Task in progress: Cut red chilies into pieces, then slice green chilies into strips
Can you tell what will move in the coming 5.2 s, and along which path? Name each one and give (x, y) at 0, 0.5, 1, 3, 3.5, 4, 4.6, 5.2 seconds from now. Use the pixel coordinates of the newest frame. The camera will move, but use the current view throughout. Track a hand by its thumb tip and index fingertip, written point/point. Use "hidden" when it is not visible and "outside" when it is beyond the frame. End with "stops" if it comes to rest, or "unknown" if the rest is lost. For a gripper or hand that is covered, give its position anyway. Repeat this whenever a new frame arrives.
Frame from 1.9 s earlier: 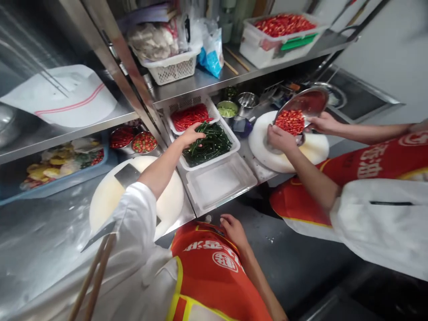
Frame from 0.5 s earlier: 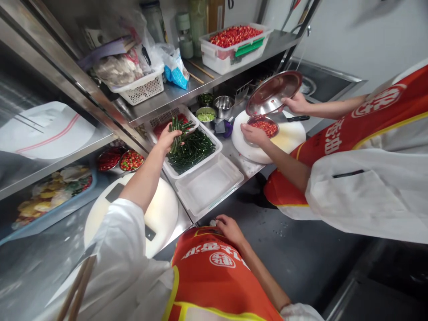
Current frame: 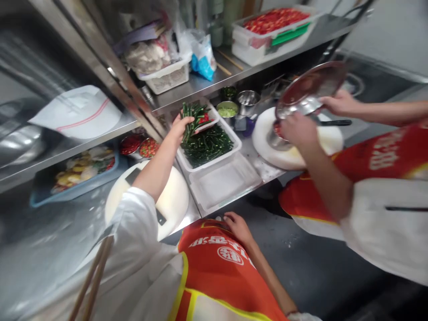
steel cleaver with dark handle: (136, 180) (136, 180) (129, 195) (160, 191) (153, 191) (151, 187) (151, 183) (151, 195)
bunch of green chilies: (193, 119) (119, 178) (131, 190) stops
left hand: (193, 118)/(190, 110) (122, 182)/(121, 173) (134, 193)/(131, 185) (161, 186)/(167, 187) (163, 185)/(167, 187) (162, 185)/(166, 187) (157, 183)/(162, 186) (154, 187)/(159, 187)
right hand: (225, 217)/(222, 216) (192, 222)/(190, 220) (158, 215)/(154, 202) (185, 202)/(186, 199) (185, 204)/(185, 203) (181, 199)/(182, 197) (176, 194)/(179, 192) (180, 210)/(183, 210)

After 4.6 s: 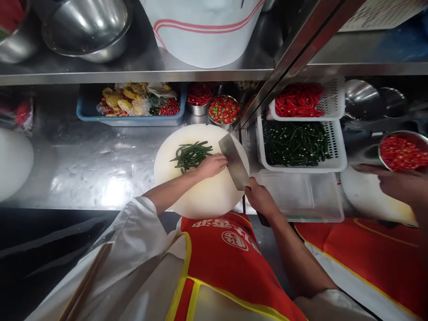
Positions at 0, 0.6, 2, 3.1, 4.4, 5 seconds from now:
steel cleaver with dark handle: (237, 168) (241, 187) (238, 174) (239, 183) (236, 191) (239, 190)
left hand: (225, 162)/(226, 165) (219, 164)/(222, 166) (214, 166)/(215, 166) (218, 165)/(221, 168) (206, 169)/(204, 169) (220, 176)/(221, 178)
right hand: (244, 186)/(245, 184) (246, 208)/(248, 208) (247, 198)/(247, 198) (246, 206)/(247, 206) (246, 215)/(247, 216) (251, 214)/(251, 213)

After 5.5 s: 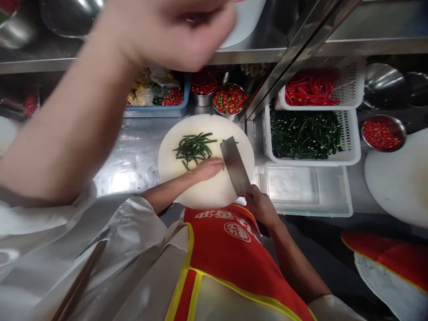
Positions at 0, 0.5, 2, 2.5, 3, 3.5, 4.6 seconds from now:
steel cleaver with dark handle: (237, 171) (243, 184) (243, 181) (245, 184) (240, 182) (243, 180) (240, 173)
left hand: (222, 167)/(216, 173) (212, 164)/(211, 169) (224, 169)/(228, 171) (223, 166)/(223, 169) (210, 152)/(207, 152) (222, 146)/(222, 144) (220, 162)/(223, 165)
right hand: (246, 194)/(246, 194) (252, 206)/(252, 206) (251, 203)/(252, 204) (258, 205)/(258, 207) (251, 206)/(253, 208) (250, 201)/(252, 203) (247, 195)/(248, 194)

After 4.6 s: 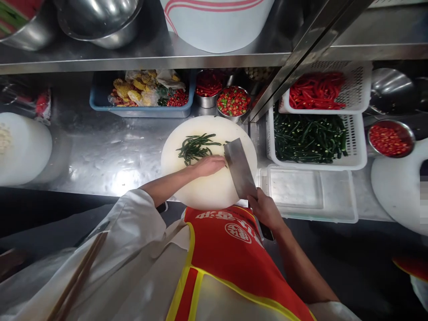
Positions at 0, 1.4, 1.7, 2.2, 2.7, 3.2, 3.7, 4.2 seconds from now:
steel cleaver with dark handle: (242, 174) (243, 176) (239, 189) (244, 181) (237, 171) (243, 186) stops
left hand: (223, 163)/(225, 166) (221, 161)/(222, 164) (217, 141)/(219, 140) (226, 168)/(227, 170) (225, 170)/(225, 173) (214, 136)/(216, 137) (221, 167)/(227, 169) (223, 167)/(223, 169)
right hand: (249, 196)/(250, 196) (249, 200)/(250, 202) (252, 212)/(254, 215) (253, 203)/(255, 205) (246, 192)/(247, 191) (254, 209)/(257, 212) (252, 202)/(254, 203) (254, 205)/(256, 207)

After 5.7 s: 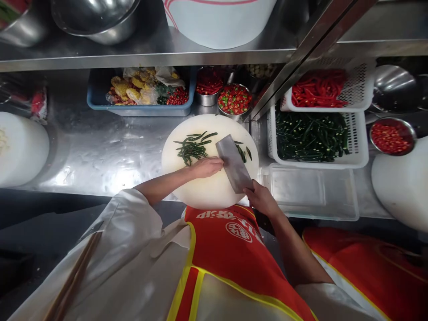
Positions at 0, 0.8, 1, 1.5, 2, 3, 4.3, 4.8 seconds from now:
steel cleaver with dark handle: (236, 169) (241, 177) (244, 182) (235, 174) (239, 189) (244, 179) stops
left hand: (221, 168)/(221, 171) (224, 172)/(228, 173) (225, 172)/(226, 173) (226, 172)/(227, 174) (210, 139)/(210, 139) (228, 172)/(228, 174) stops
right hand: (245, 189)/(246, 190) (250, 200)/(251, 201) (254, 205)/(255, 206) (245, 197)/(246, 197) (253, 212)/(254, 215) (253, 201)/(254, 202) stops

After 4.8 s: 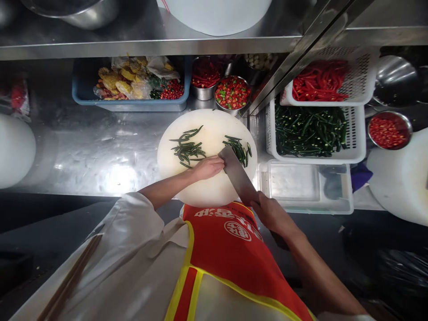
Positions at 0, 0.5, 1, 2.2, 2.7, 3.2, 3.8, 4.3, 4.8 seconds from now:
steel cleaver with dark handle: (241, 180) (239, 185) (243, 180) (235, 177) (237, 184) (237, 179) (231, 169) (240, 182) (236, 180)
left hand: (223, 168)/(224, 170) (197, 148)/(195, 147) (223, 168)/(228, 170) (224, 170)/(224, 172) (199, 152)/(199, 155) (222, 169)/(222, 172) (221, 171)/(221, 172) (214, 163)/(217, 164) (218, 169)/(219, 172)
right hand: (251, 201)/(252, 201) (252, 210)/(254, 213) (251, 202)/(254, 205) (244, 200)/(245, 201) (251, 210)/(252, 214) (248, 203)/(249, 206) (239, 192)/(240, 193) (250, 206)/(251, 209) (248, 206)/(249, 208)

